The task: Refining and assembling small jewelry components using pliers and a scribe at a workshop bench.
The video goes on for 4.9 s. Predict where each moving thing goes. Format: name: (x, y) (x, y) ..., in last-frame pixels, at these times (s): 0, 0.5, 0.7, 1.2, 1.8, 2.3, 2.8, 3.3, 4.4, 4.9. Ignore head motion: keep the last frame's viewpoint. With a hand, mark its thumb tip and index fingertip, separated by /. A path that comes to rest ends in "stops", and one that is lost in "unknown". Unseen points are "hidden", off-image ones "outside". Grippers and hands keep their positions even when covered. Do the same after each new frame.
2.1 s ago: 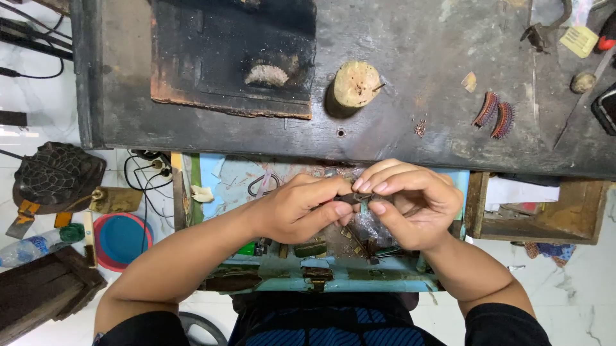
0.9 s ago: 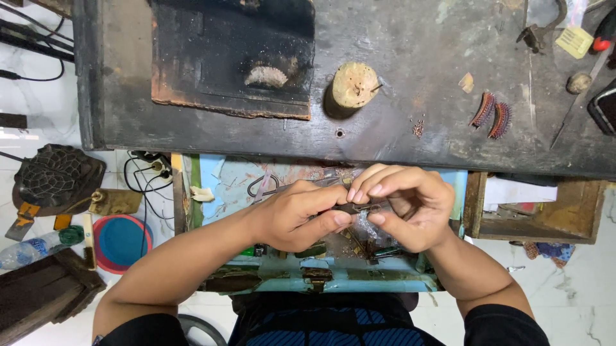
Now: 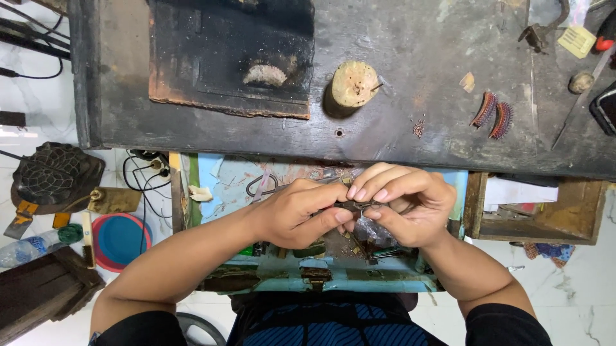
red-handled pliers: (342, 205) (340, 206) (340, 205) (337, 200) (337, 199) (336, 200) (335, 199) (336, 200) (321, 189) (321, 184)
small wire ring: (364, 205) (363, 207) (363, 206) (364, 202) (361, 202) (361, 202) (361, 200) (360, 200) (365, 179) (361, 173)
left hand: (347, 211)/(346, 220) (345, 209)/(339, 223) (346, 208)/(338, 223) (342, 203)/(336, 215) (342, 204)/(340, 215) (343, 204)/(335, 215) (340, 204)/(336, 213) (340, 203)/(337, 213) (323, 185)/(338, 206) (321, 175)/(339, 193)
right hand: (366, 212)/(379, 203) (362, 210)/(370, 204) (364, 206)/(369, 204) (362, 212)/(369, 198) (358, 211)/(369, 199) (359, 210)/(368, 200) (368, 207)/(367, 199) (369, 209)/(370, 196) (353, 186)/(365, 174) (355, 180)/(361, 164)

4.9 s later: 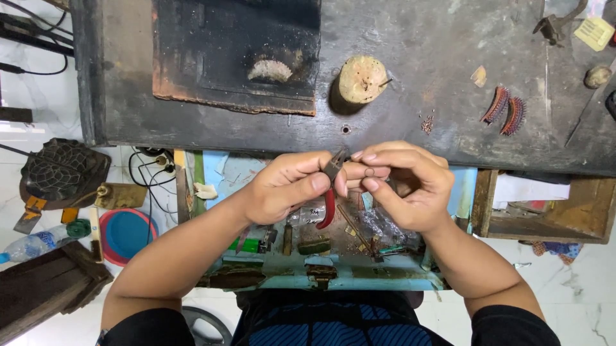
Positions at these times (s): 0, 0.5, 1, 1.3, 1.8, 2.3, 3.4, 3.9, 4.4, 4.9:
small wire ring: (369, 172) (371, 177) (369, 175) (370, 176) (368, 176) (370, 177) (365, 190) stops
right hand: (362, 179)/(369, 163) (362, 181)/(369, 168) (363, 179)/(371, 167) (362, 185)/(375, 165) (361, 182)/(372, 164) (367, 177)/(369, 166) (357, 196)/(367, 186) (353, 197)/(365, 180) (362, 196)/(368, 180) (360, 199)/(372, 187)

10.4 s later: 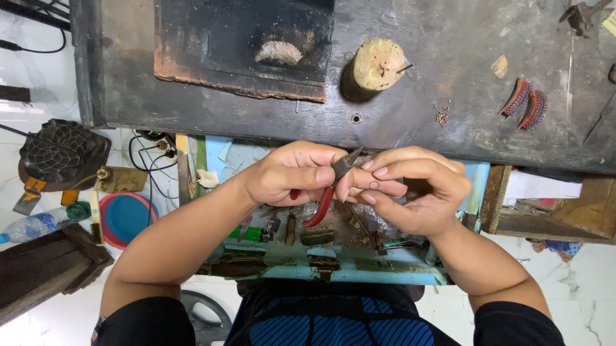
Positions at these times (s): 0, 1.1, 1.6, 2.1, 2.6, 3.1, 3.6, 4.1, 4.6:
red-handled pliers: (330, 182) (330, 183) (330, 182) (330, 181) (331, 181) (328, 177) (315, 199) (305, 213) (305, 213)
left hand: (330, 173)/(349, 193) (328, 171)/(345, 192) (328, 172)/(345, 193) (327, 172)/(344, 191) (326, 172)/(345, 191) (328, 167)/(347, 185) (340, 226)/(346, 217) (96, 179)/(95, 176) (179, 155)/(192, 150)
right hand: (365, 192)/(381, 179) (365, 191)/(376, 180) (364, 191)/(376, 179) (362, 190)/(377, 176) (365, 191)/(380, 177) (367, 182)/(373, 177) (399, 138)/(411, 130) (432, 160)/(443, 153) (403, 166)/(416, 152)

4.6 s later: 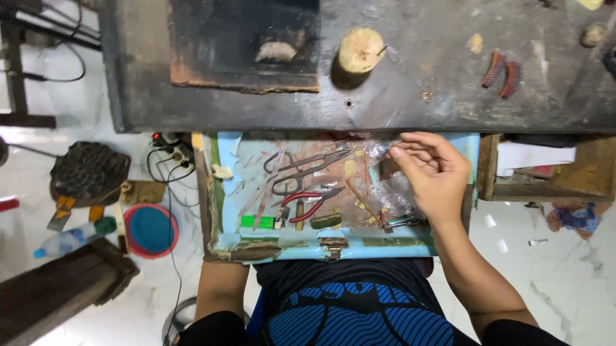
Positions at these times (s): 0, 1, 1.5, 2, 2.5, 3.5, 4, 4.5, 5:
thin metal tweezers: hidden hidden hidden hidden (254, 196) (326, 175) (397, 116) stops
left hand: (193, 162)/(204, 158) (223, 154)/(234, 147) (216, 154)/(227, 147) (190, 187)/(200, 177) (256, 205)/(249, 193) (340, 172)/(342, 165) (409, 112)/(414, 113) (407, 107)/(403, 108) (410, 106)/(407, 107)
right hand: (394, 148)/(405, 134) (419, 123)/(431, 106) (423, 122)/(432, 107) (420, 132)/(431, 118) (467, 121)/(472, 110) (453, 70)/(457, 62) (455, 73)/(457, 68) (447, 79)/(448, 75) (448, 79)/(448, 76)

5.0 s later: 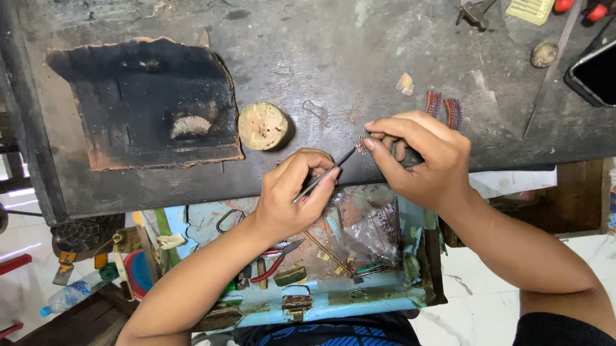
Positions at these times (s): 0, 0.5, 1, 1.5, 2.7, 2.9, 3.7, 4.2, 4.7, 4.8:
left hand: (335, 167)/(331, 168) (336, 168)/(332, 169) (334, 167)/(329, 167) (338, 176)/(335, 178) (336, 184)/(333, 180) (335, 178)/(332, 172) (335, 179)/(330, 171) (335, 177)/(330, 169) (336, 184)/(333, 180) (337, 185)/(334, 179)
right hand: (373, 131)/(371, 131) (373, 133)/(369, 131) (373, 130)/(369, 128) (373, 130)/(371, 128) (402, 109)/(402, 105) (395, 112)/(398, 107) (386, 119)/(386, 113) stops

